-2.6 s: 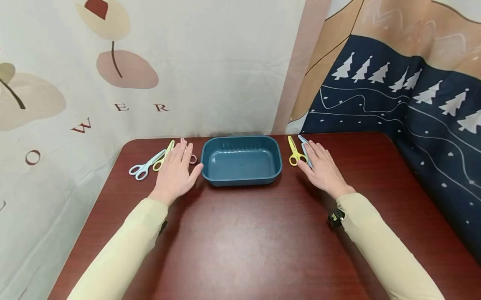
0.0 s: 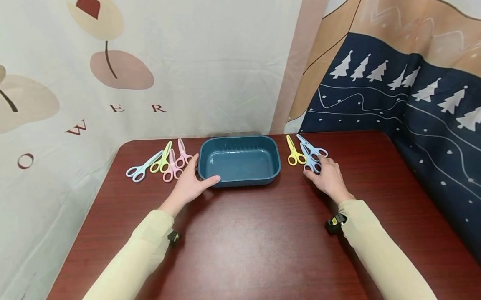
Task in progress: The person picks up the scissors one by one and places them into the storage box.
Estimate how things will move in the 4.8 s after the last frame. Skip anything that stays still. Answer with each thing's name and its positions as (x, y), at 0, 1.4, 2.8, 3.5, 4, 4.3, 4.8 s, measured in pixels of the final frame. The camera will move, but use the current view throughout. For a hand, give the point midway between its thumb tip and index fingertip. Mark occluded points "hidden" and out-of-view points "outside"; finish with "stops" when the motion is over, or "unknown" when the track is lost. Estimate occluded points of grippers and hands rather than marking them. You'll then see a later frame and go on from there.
right hand: (307, 163) (307, 166) (311, 163) (317, 159) (318, 155) (317, 154) (310, 151)

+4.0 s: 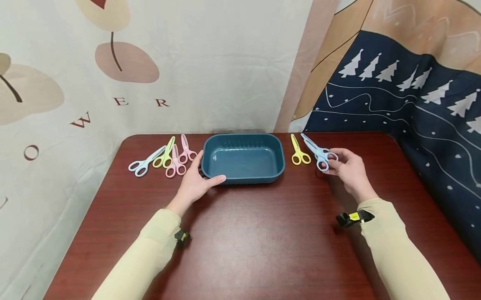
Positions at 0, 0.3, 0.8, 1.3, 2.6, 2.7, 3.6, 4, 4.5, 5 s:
light blue scissors: (322, 156) (319, 153) (312, 150) (305, 150) (287, 151) (286, 151) (273, 152) (272, 153) (269, 154) (266, 155)
right hand: (323, 155) (322, 154) (315, 150) (310, 148) (292, 149) (290, 149) (277, 150) (276, 150) (273, 151) (270, 152)

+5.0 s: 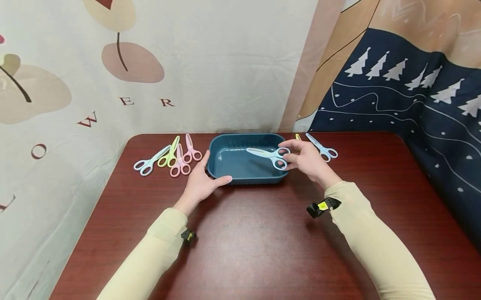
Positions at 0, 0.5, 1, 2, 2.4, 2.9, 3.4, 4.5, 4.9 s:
light blue scissors: (271, 155) (267, 157) (263, 160) (255, 168) (251, 170) (247, 170) (242, 172) stops
right hand: (275, 151) (270, 153) (266, 154) (256, 160) (252, 162) (245, 161) (242, 163) (240, 167) (246, 165)

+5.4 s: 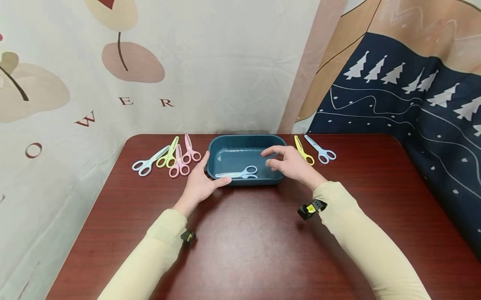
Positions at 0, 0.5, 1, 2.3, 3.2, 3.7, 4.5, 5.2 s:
right hand: (257, 159) (274, 149) (285, 147) (300, 150) (297, 153) (296, 155) stops

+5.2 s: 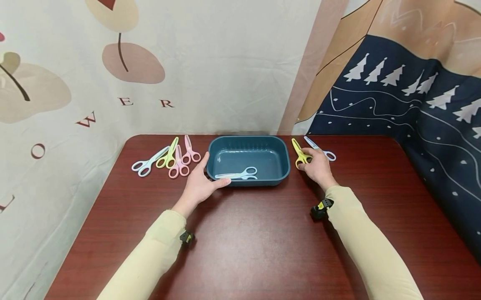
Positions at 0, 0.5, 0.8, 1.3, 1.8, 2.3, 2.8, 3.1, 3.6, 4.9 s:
yellow scissors: (301, 155) (298, 156) (300, 156) (301, 157) (302, 157) (304, 156) (306, 154) (307, 153) (310, 146) (292, 147)
right hand: (295, 158) (298, 158) (299, 158) (298, 157) (300, 156) (302, 155) (305, 153) (307, 150) (311, 145) (296, 146)

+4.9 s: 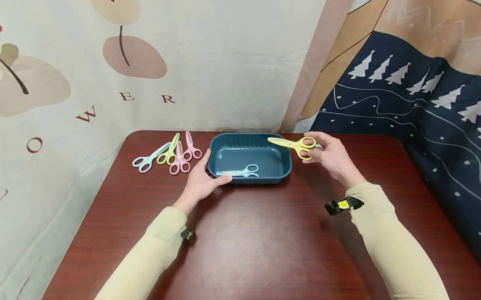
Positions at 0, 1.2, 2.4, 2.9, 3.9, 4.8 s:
yellow scissors: (295, 145) (276, 154) (268, 159) (266, 162) (262, 168) (258, 172)
right hand: (298, 144) (282, 151) (272, 155) (267, 157) (261, 164) (259, 167)

